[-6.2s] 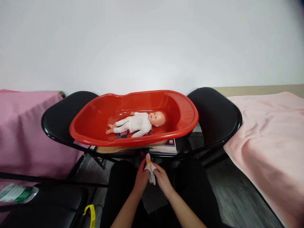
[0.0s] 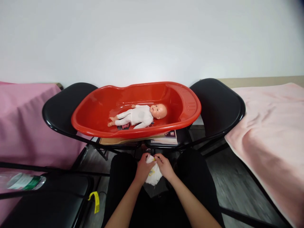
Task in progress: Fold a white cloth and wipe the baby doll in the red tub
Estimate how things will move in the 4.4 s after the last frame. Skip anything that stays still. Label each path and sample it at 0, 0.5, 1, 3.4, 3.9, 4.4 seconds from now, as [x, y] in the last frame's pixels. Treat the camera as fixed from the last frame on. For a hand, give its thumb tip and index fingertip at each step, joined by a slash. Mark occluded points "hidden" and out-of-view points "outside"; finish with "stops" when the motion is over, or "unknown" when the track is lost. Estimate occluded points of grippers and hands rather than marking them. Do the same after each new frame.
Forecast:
right hand: [155, 157]/[153, 159] [152, 162]/[149, 159] [153, 160]/[148, 160] [145, 173]/[144, 161] [145, 169]/[143, 163] [151, 168]/[147, 165]

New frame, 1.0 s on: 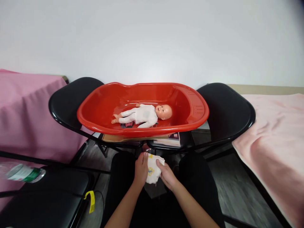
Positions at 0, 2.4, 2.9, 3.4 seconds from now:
left hand: [148, 153]/[150, 158] [154, 161]/[153, 158] [151, 162]/[150, 157] [149, 165]/[153, 165]
right hand: [157, 160]/[151, 159] [148, 173]/[147, 161] [148, 168]/[145, 162] [153, 167]/[150, 165]

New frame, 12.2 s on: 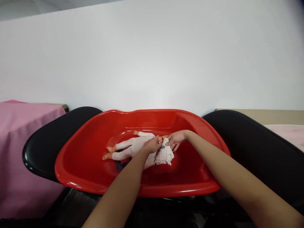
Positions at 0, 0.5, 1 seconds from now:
white patterned cloth: [164, 153] [176, 158] hidden
right hand: [166, 149]/[166, 150] [174, 155]/[178, 154] unknown

